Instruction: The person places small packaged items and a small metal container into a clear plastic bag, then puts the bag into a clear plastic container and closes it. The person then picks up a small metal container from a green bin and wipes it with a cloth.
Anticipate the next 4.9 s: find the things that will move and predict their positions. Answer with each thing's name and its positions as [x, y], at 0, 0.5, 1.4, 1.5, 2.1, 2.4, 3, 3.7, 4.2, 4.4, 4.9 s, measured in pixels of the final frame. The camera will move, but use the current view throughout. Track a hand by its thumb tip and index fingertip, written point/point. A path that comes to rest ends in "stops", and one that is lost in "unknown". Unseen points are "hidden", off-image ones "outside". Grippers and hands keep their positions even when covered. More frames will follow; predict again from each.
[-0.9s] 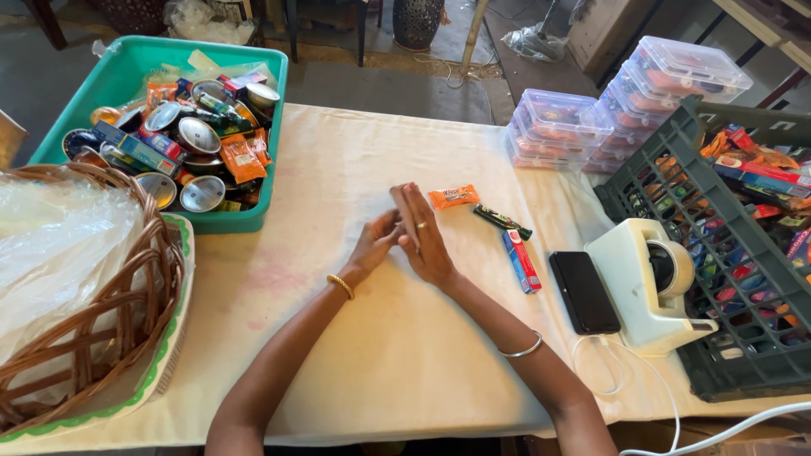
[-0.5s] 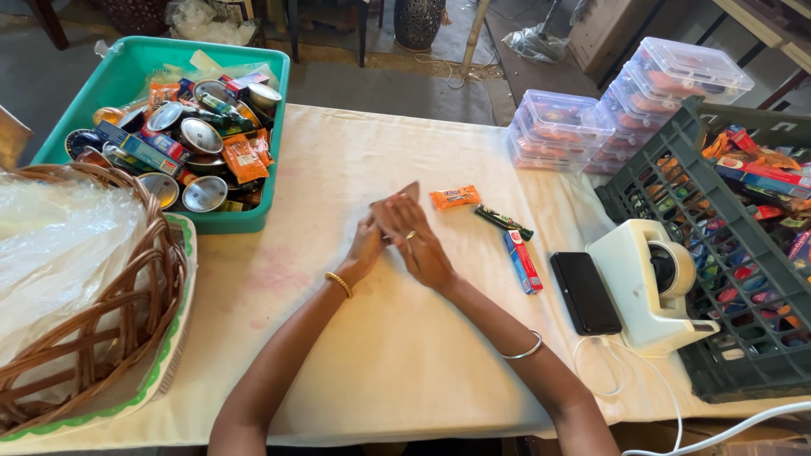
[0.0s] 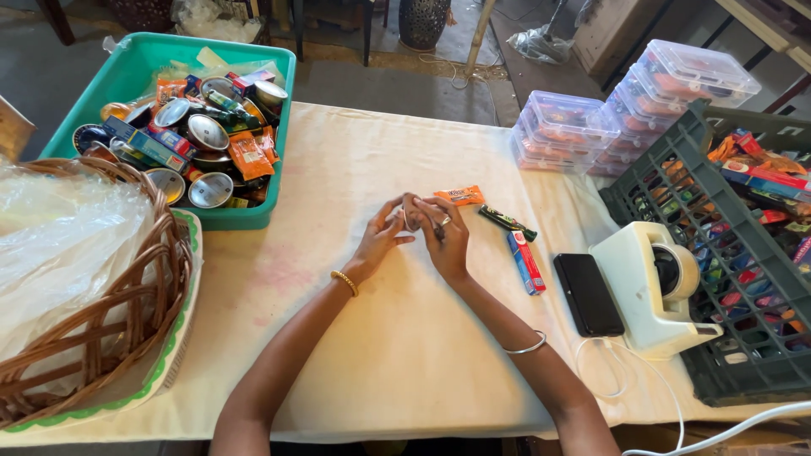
small round metal container: [407, 218] [416, 214] [402, 200] [403, 203] [414, 214] [410, 212] [401, 200] [411, 209] [406, 203] [413, 214] [414, 216]
small brown wiping cloth: [428, 222] [436, 219] [424, 228] [420, 236] [435, 223] [428, 230] [426, 230] [428, 235] [433, 228] [436, 228] [438, 223]
right hand: [418, 215]/[417, 201] [426, 214]/[426, 198] [412, 221]/[413, 211] [406, 227]/[407, 216] [419, 215]/[423, 207] [412, 222]/[414, 212] [413, 222]/[414, 212] [411, 226]/[414, 216] [418, 220]/[421, 213] [417, 219]/[419, 210] [423, 212]/[427, 203]

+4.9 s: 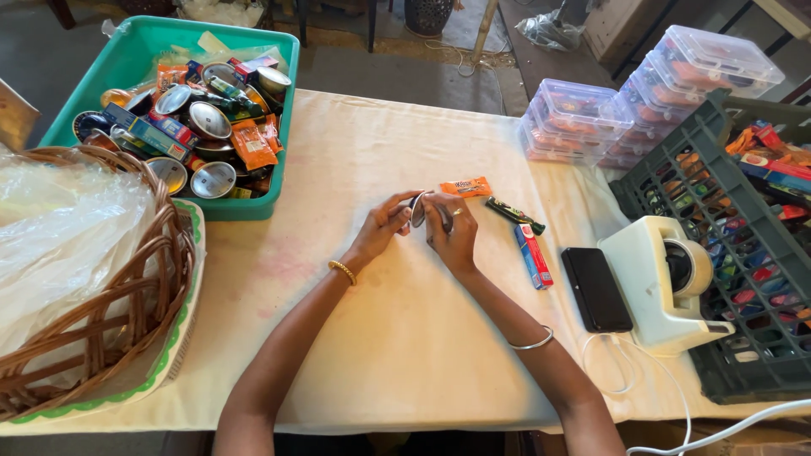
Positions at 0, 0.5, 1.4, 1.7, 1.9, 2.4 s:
small round metal container: [417, 209] [413, 203] [392, 205] [393, 195] [397, 203] [406, 201]
small brown wiping cloth: [441, 217] [438, 224] [425, 191] [426, 193] [432, 191] hidden
left hand: [411, 210]/[419, 193] [410, 210]/[417, 192] [398, 208]/[404, 197] [387, 198]/[391, 190] [397, 203]/[399, 196] [409, 216]/[413, 204]
right hand: [426, 206]/[430, 196] [418, 213]/[422, 205] [409, 221]/[398, 200] [404, 222]/[393, 197] [410, 218]/[402, 191] [416, 215]/[416, 185]

